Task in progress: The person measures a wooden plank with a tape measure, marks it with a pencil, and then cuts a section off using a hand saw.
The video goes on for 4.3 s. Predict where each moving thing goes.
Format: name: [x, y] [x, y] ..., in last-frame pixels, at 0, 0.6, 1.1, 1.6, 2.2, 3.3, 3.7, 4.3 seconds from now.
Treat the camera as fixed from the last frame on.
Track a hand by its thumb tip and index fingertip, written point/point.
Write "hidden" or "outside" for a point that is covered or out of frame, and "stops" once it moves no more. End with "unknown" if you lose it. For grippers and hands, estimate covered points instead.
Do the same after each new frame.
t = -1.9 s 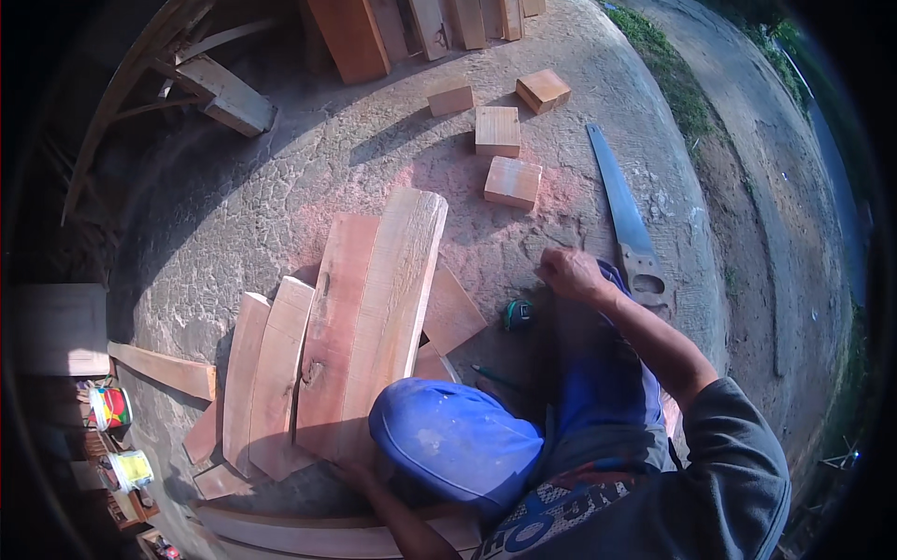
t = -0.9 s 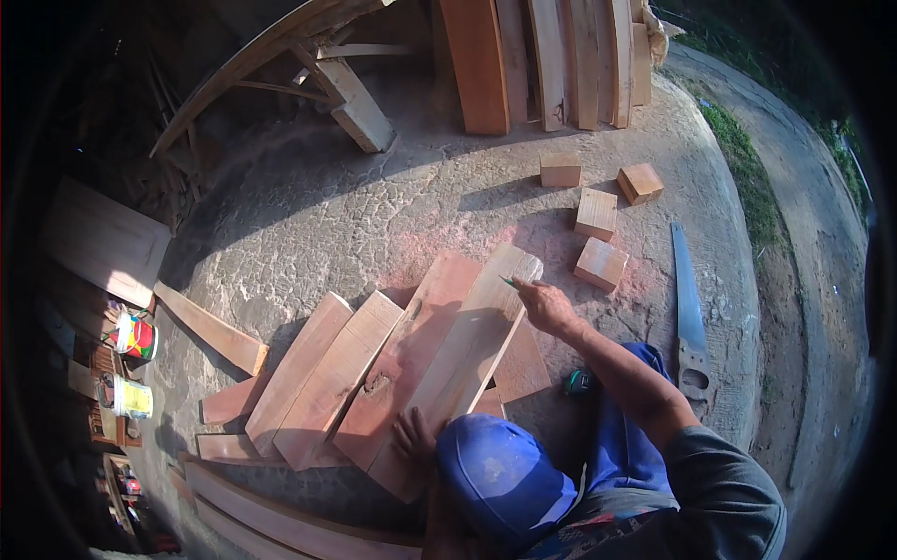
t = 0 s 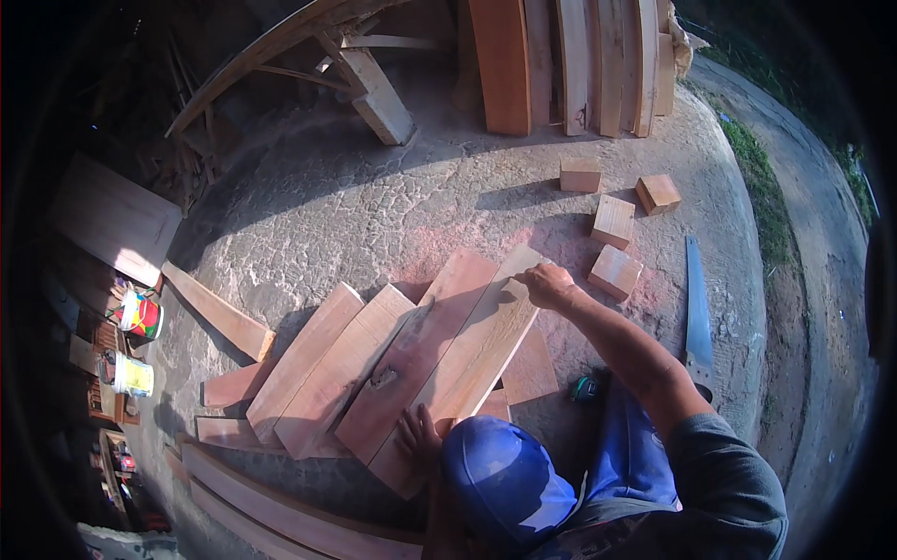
pale wooden plank: [465, 367] [466, 368] [475, 355] [435, 353] [409, 332] [435, 363] [450, 370] [453, 378]
reddish plank with a dark knot: [416, 354] [416, 349] [415, 351] [388, 340] [361, 327] [369, 331] stops
green pencil: [516, 277] [560, 357] [514, 352] [473, 348] [528, 437] [541, 427] stops
left hand: [453, 421]/[419, 408] [365, 433]/[339, 438] [446, 422]/[430, 400] [428, 418]/[396, 394] [407, 390]/[389, 349] [431, 413]/[410, 385] [450, 404]/[421, 378] [453, 394]/[421, 375]
right hand: [534, 285]/[513, 276] [554, 370]/[554, 363] [512, 362]/[509, 357] [467, 359]/[470, 352] [524, 446]/[513, 433] [526, 422]/[521, 410] [522, 350]/[530, 335] [501, 313]/[504, 316]

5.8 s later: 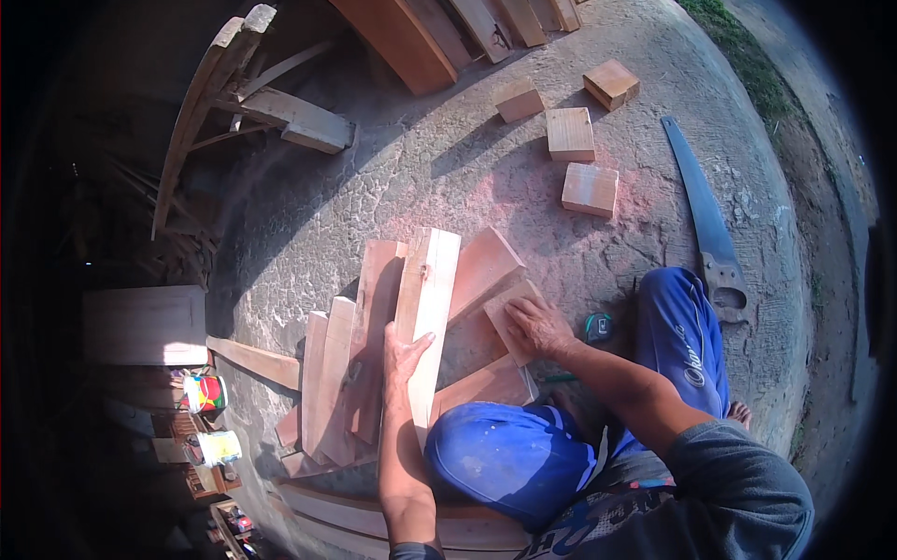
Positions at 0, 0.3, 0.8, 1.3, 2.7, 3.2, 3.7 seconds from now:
pale wooden plank: [419, 336] [428, 337] [437, 339] [466, 352] [466, 367] [472, 328] [474, 299]
left hand: [432, 339]/[405, 324] [437, 280]/[406, 261] [468, 287]/[436, 265] [497, 313]/[459, 289] [450, 437]/[417, 443] [438, 433]/[412, 443] [496, 389]/[468, 385]
right hand: [515, 330]/[511, 308] [514, 332]/[511, 309] [515, 331]/[511, 310] [538, 300]/[543, 275] [538, 293]/[533, 267] [568, 372]/[563, 365] [570, 375]/[569, 368]

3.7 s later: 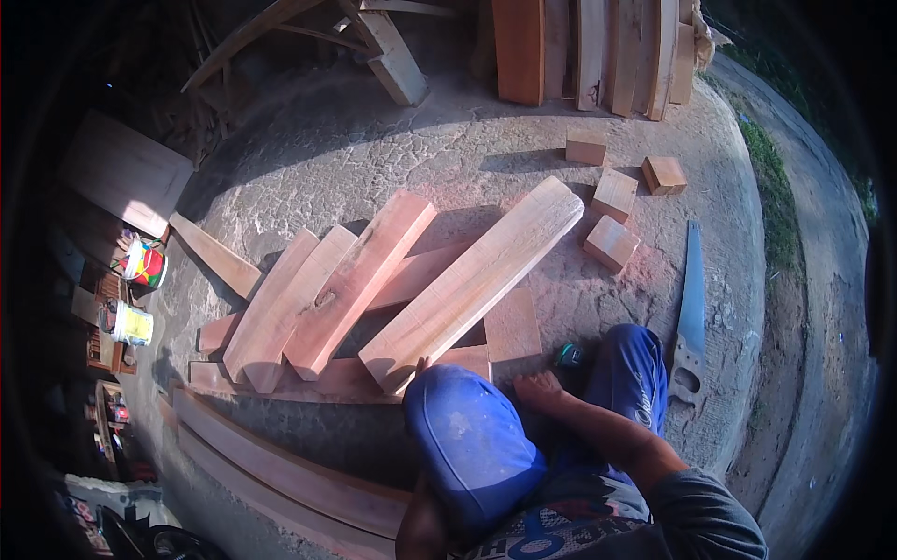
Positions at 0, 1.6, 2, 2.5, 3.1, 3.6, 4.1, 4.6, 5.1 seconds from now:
green pencil: hidden [411, 354] [428, 332] [429, 335] [424, 344] [423, 358] [417, 366] [424, 374] [420, 368]
green tape measure with yellow blade: [568, 356] [393, 389] [371, 396] [371, 393] stops
left hand: [453, 377]/[428, 362] [403, 389]/[396, 385] [378, 390]/[379, 392] [381, 387]/[381, 393] [385, 388]/[385, 388] stops
right hand: [522, 393]/[523, 388] [406, 369]/[412, 368] [422, 345]/[429, 345] [422, 352]/[428, 351] [424, 360]/[417, 339] [434, 369]/[426, 356] [434, 374]/[427, 364] [427, 373]/[419, 367] [429, 377]/[421, 370]

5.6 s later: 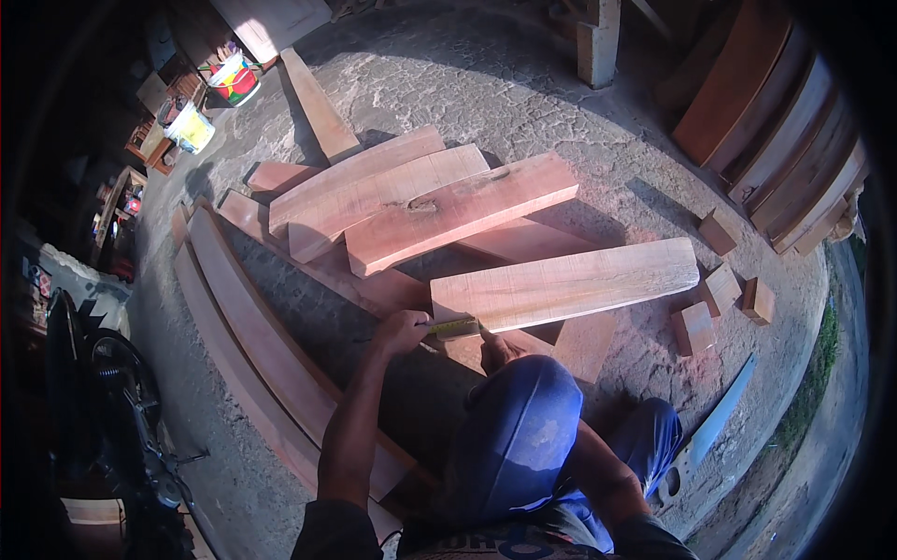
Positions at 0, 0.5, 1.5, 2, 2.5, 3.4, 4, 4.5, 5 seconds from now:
green pencil: [485, 332] [483, 331] [513, 315] [511, 317] [515, 315] [591, 306] [524, 305] [523, 306] [539, 319]
green tape measure with yellow blade: [419, 328] [420, 328] [402, 338] [403, 342] [404, 340] [432, 336] [405, 337] [407, 336] [428, 334]
left hand: [427, 326]/[428, 325] [427, 327]/[429, 327] [408, 330]/[413, 330] [409, 334]/[414, 334] [410, 332]/[414, 331] [440, 334]/[437, 332] [412, 332]/[411, 332] [416, 332]/[414, 333] [439, 331]/[437, 332]
right hand: [488, 348]/[482, 335] [487, 350]/[480, 335] [497, 316]/[491, 311] [494, 319]/[489, 318] [491, 315]/[489, 317] [565, 300]/[567, 319] [496, 300]/[493, 311] [495, 304]/[492, 312] [514, 307]/[505, 324]

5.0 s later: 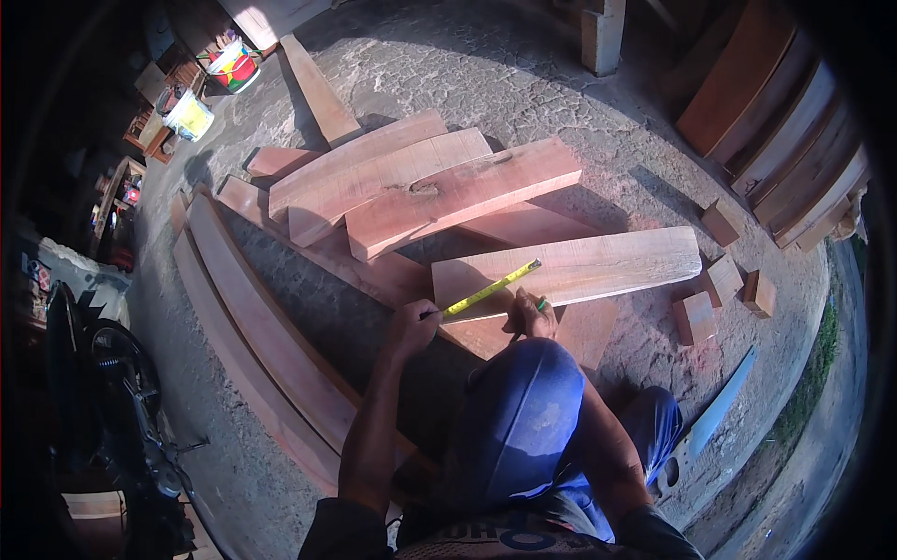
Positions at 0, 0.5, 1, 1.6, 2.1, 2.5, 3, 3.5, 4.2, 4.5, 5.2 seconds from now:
green pencil: [541, 304] [606, 297] [654, 290] [634, 292] [626, 291] [623, 294] [658, 314] [656, 291] stops
green tape measure with yellow blade: [429, 318] [441, 314] [431, 313] [426, 319] [428, 312] [426, 309] [418, 312] [415, 310] [410, 305] stops
left hand: [440, 315]/[438, 316] [452, 313]/[446, 311] [445, 314]/[433, 311] [437, 318]/[431, 318] [440, 312]/[431, 312] [437, 311]/[426, 311] [429, 308]/[417, 312] [427, 308]/[415, 311] stops
right hand: [516, 291]/[507, 308] [587, 286]/[590, 299] [643, 279]/[643, 291] [619, 282]/[622, 295] [611, 283]/[613, 295] [612, 282]/[605, 296] [683, 316]/[660, 310] [657, 309]/[658, 298] stops

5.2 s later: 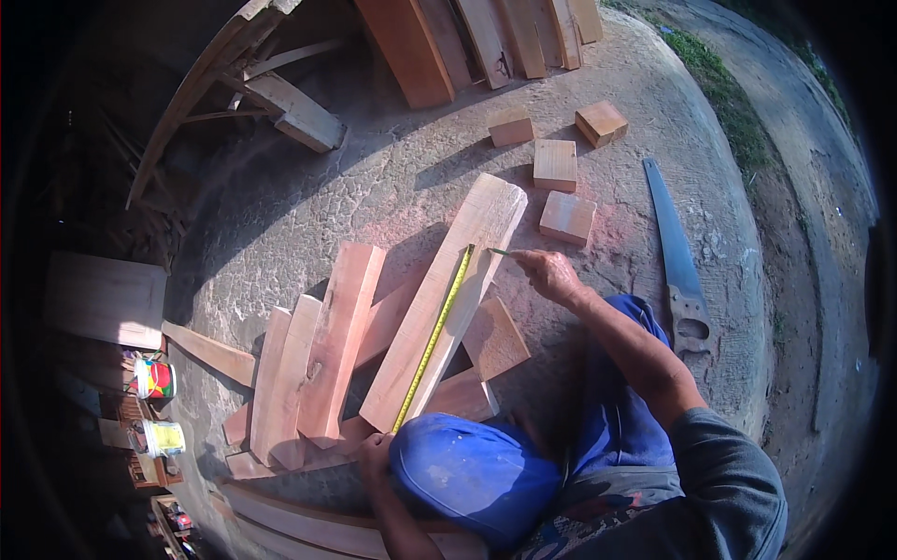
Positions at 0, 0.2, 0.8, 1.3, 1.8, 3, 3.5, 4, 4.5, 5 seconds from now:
green pencil: [506, 253] [506, 252] [507, 248] [505, 255] [505, 255] [544, 256] [542, 255] [544, 255] [535, 229] [512, 223]
green tape measure with yellow blade: [385, 441] [389, 443] [388, 444] [387, 442] [388, 442] [394, 425] [398, 416] stops
left hand: [392, 437]/[390, 442] [392, 436]/[392, 444] [393, 435]/[393, 443] [393, 434]/[392, 442] [392, 435]/[393, 443] [396, 423]/[394, 428] [396, 412]/[391, 415] [400, 412]/[392, 412] stops
right hand: [522, 264]/[513, 255] [526, 265]/[517, 255] [529, 263]/[518, 251] [524, 267]/[516, 259] [523, 265]/[515, 258] [552, 261]/[546, 256] [551, 260]/[546, 256] [551, 259]/[547, 255] [545, 246]/[540, 232] [529, 235]/[517, 224]

